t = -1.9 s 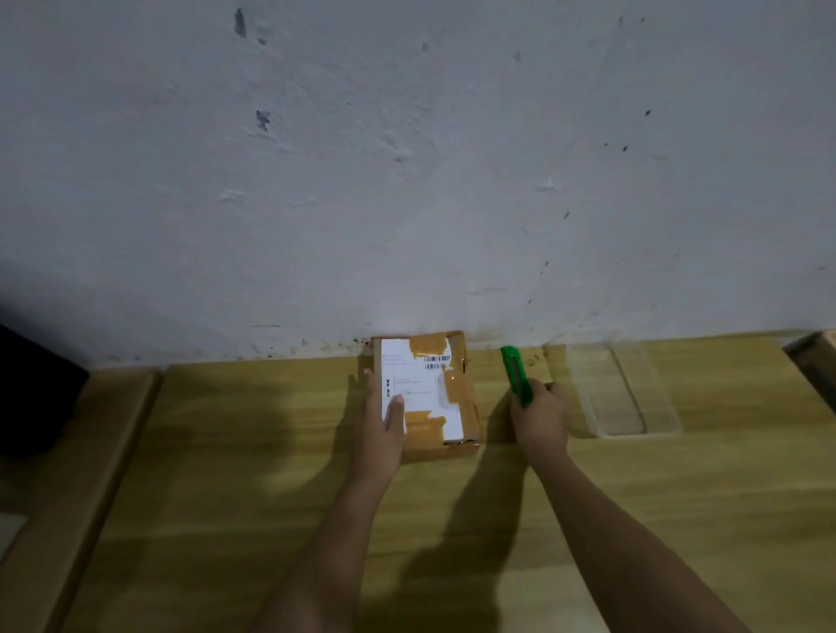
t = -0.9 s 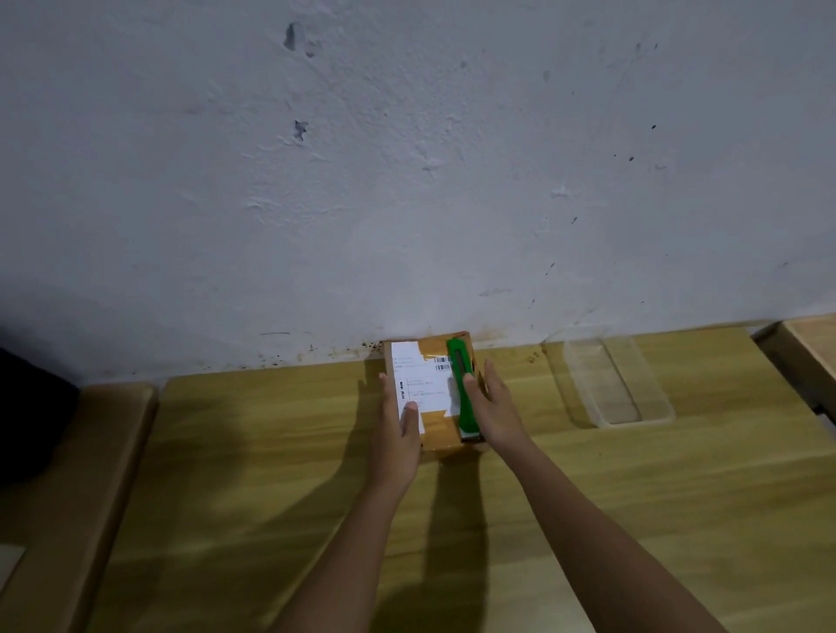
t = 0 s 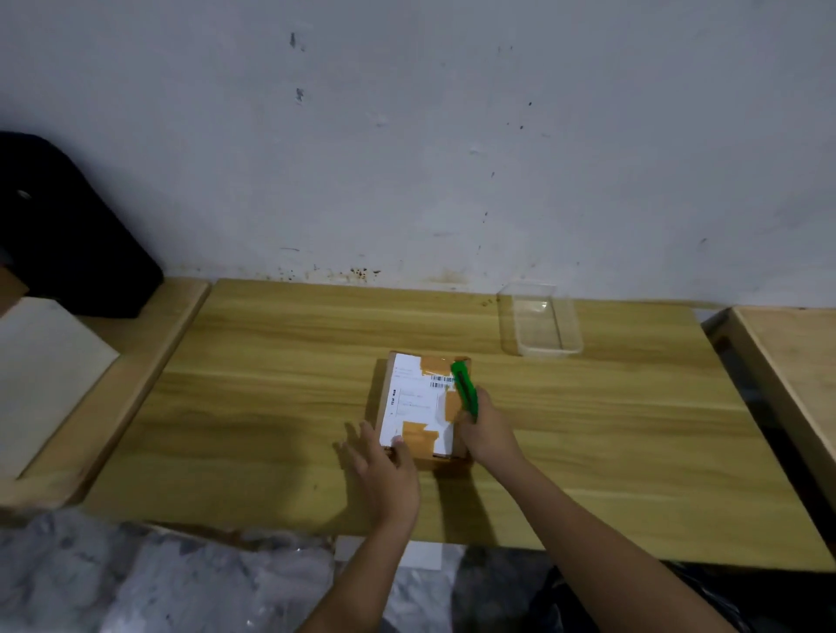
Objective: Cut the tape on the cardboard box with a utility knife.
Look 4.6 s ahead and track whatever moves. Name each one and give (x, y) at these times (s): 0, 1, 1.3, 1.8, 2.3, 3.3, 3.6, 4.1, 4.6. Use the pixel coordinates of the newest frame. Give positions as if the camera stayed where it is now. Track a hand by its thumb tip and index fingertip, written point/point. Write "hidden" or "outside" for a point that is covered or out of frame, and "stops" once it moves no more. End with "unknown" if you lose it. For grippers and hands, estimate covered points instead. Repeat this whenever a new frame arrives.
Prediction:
cardboard box with white label: (425, 409) (405, 383) (405, 384) (406, 384) (406, 387) (453, 398) stops
green utility knife: (466, 390) (468, 365) (468, 364) (473, 380) (488, 406) (520, 390) (511, 389) (510, 387) (505, 382)
left hand: (398, 436)/(360, 419) (367, 373)/(348, 351) (368, 372)/(348, 350) (365, 375)/(345, 353) (364, 378)/(345, 356) (467, 440)/(419, 388) (473, 446)/(418, 388) (474, 440)/(419, 387) (474, 439)/(416, 388)
right hand: (467, 413)/(470, 387) (471, 370)/(467, 351) (470, 366)/(467, 346) (482, 381)/(476, 371) (499, 408)/(489, 399) (528, 395)/(519, 380) (519, 393)/(511, 378) (513, 390)/(506, 378) (512, 385)/(507, 375)

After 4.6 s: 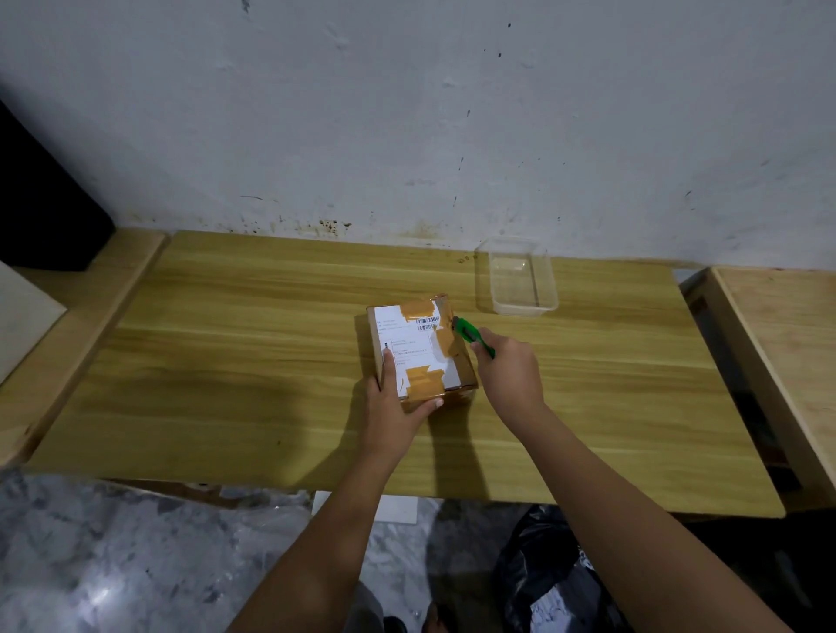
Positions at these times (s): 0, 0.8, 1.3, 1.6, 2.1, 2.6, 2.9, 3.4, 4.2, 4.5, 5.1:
cardboard box with white label: (421, 351) (420, 349) (421, 349) (427, 349) (430, 353) (437, 359) (437, 361) (435, 358) (437, 362) (434, 360) (414, 329)
green utility knife: (474, 337) (470, 334) (483, 364) (520, 356) (499, 340) (509, 344) (511, 349) (503, 349) (551, 368) (527, 379) (505, 315)
left hand: (441, 394)/(383, 344) (443, 392)/(385, 344) (444, 391)/(385, 345) (460, 384)/(403, 353) (415, 339)/(394, 302) (431, 377)/(383, 343) (453, 396)/(383, 340) (451, 393)/(383, 341) (436, 392)/(383, 358) (435, 392)/(381, 380) (383, 307)/(354, 295)
right hand: (481, 339)/(477, 330) (477, 337)/(474, 338) (492, 362)/(490, 358) (528, 358)/(528, 342) (505, 347)/(505, 332) (516, 346)/(519, 332) (518, 351)/(515, 340) (513, 354)/(510, 357) (553, 373)/(556, 350) (529, 383)/(533, 364) (505, 325)/(507, 316)

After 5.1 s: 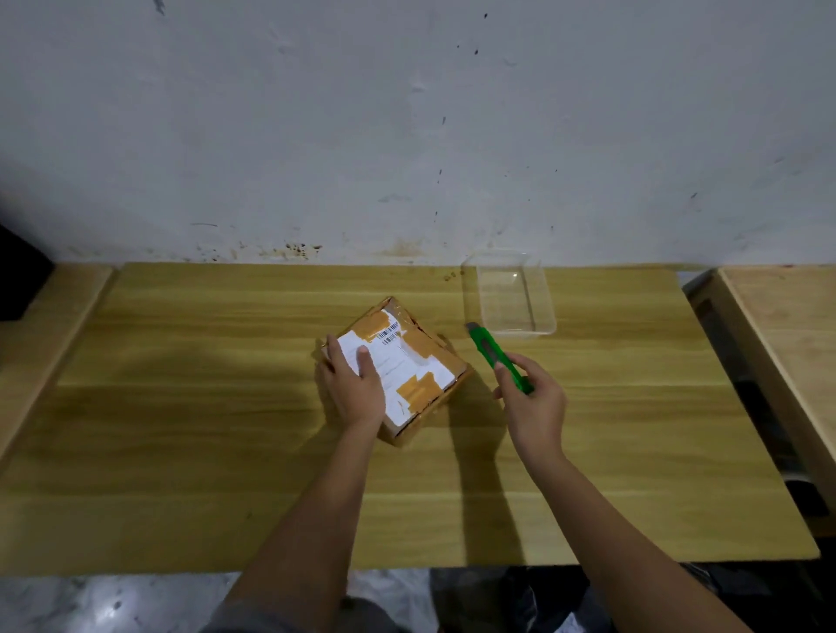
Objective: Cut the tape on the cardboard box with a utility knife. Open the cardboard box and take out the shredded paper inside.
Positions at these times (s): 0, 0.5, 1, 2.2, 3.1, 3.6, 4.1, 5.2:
cardboard box with white label: (397, 368) (381, 352) (378, 349) (375, 347) (372, 398) (371, 398) (372, 398) (379, 380)
green utility knife: (499, 359) (457, 341) (447, 305) (435, 284) (444, 296) stops
left hand: (360, 346)/(327, 333) (356, 313)/(341, 286) (353, 312)/(343, 283) (350, 310)/(338, 280) (304, 367)/(312, 363) (303, 365)/(313, 359) (302, 365)/(313, 357) (309, 363)/(306, 350)
right hand: (500, 363)/(502, 351) (463, 346)/(464, 318) (445, 308)/(457, 289) (440, 282)/(444, 268) (416, 422)/(414, 417) (396, 433)/(388, 428) (396, 422)/(392, 423) (420, 330)/(421, 298)

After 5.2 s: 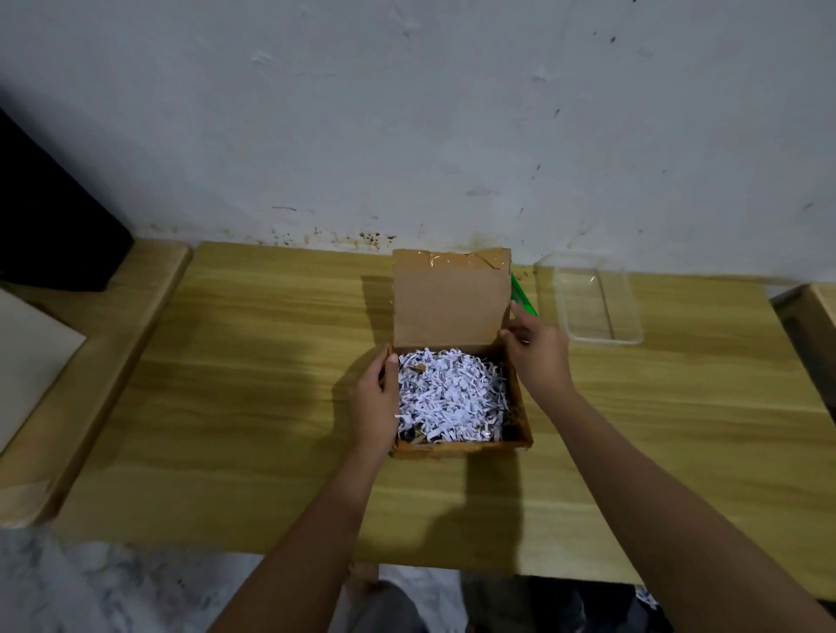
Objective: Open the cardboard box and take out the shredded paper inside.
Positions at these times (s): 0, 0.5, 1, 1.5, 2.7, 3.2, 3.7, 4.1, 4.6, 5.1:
bunch of white shredded paper: (452, 395) (451, 394) (452, 400) (454, 404) (499, 356) (724, 465) (686, 455) (701, 463) (691, 464) (691, 464)
left hand: (393, 356)/(386, 343) (445, 428)/(433, 360) (442, 435)/(442, 367) (463, 417)/(450, 382) (513, 396)/(495, 318) (729, 500)/(720, 425) (684, 505)/(689, 415) (678, 491)/(689, 413) (607, 416)/(590, 372) (411, 373)/(395, 349)
right hand: (506, 330)/(507, 297) (472, 435)/(469, 359) (466, 425)/(451, 354) (460, 419)/(455, 367) (489, 387)/(494, 314) (713, 486)/(725, 414) (682, 481)/(705, 412) (728, 507)/(734, 430) (641, 415)/(628, 389) (491, 427)/(470, 421)

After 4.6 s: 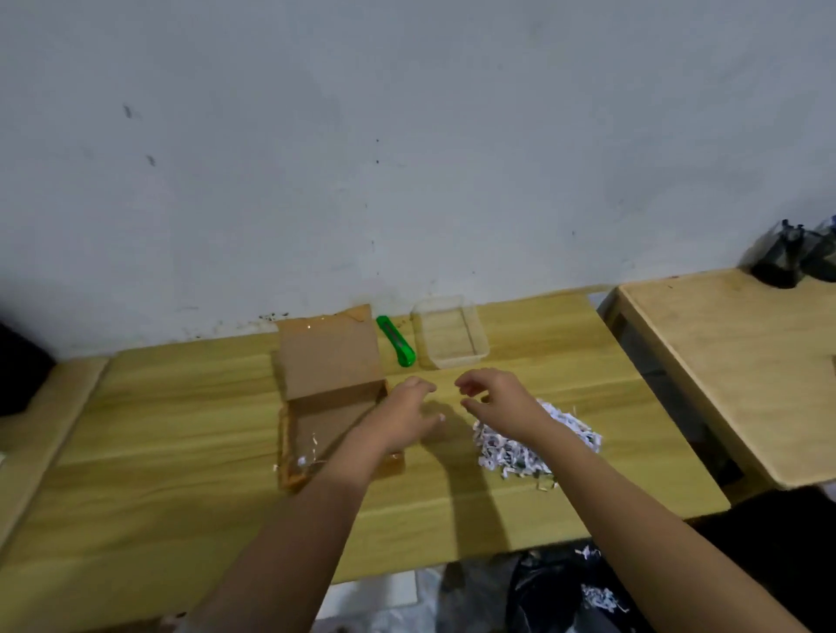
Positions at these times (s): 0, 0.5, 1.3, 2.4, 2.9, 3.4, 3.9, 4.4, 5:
small clump of paper shreds: (308, 457) (308, 457) (308, 457) (311, 447) (318, 442) (449, 420) (453, 427) (457, 434) (457, 434)
left hand: (443, 412)/(433, 382) (296, 416)/(285, 401) (284, 420)/(283, 399) stops
right hand: (463, 404)/(455, 388) (371, 447)/(359, 448) (327, 461)/(306, 475) (306, 457)/(300, 444) (316, 439)/(312, 439) (449, 419)/(443, 416) (409, 395)/(403, 388) (311, 456)/(300, 453) (306, 444)/(304, 447)

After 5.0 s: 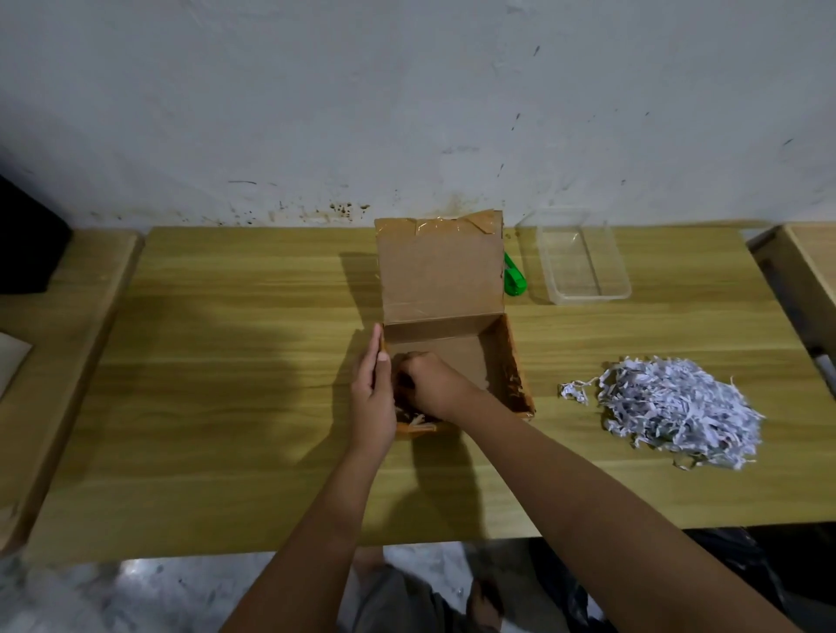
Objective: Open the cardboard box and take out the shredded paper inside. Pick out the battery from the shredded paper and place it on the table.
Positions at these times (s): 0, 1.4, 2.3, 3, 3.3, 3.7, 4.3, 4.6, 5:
bunch of white shredded paper: (678, 411) (678, 411) (678, 411) (678, 411) (669, 406) (660, 395) (662, 386) (651, 388) (648, 384)
small clump of paper shreds: (573, 390) (573, 390) (573, 390) (604, 400) (621, 405) (676, 408) (676, 408) hidden hidden
left hand: (384, 352)/(377, 321) (375, 424)/(365, 385) (458, 507)/(414, 476) (547, 491)/(527, 453) (640, 444)/(602, 394) (689, 396)/(652, 360) (654, 379)/(656, 362) (613, 375)/(596, 354) (634, 392)/(633, 369)
right hand: (401, 383)/(395, 384) (519, 365)/(514, 337) (525, 378)/(524, 363) (569, 386)/(556, 359) (707, 422)/(696, 394) (718, 411)/(708, 395) (732, 406)/(732, 375) (781, 420)/(780, 398) (746, 423)/(726, 404)

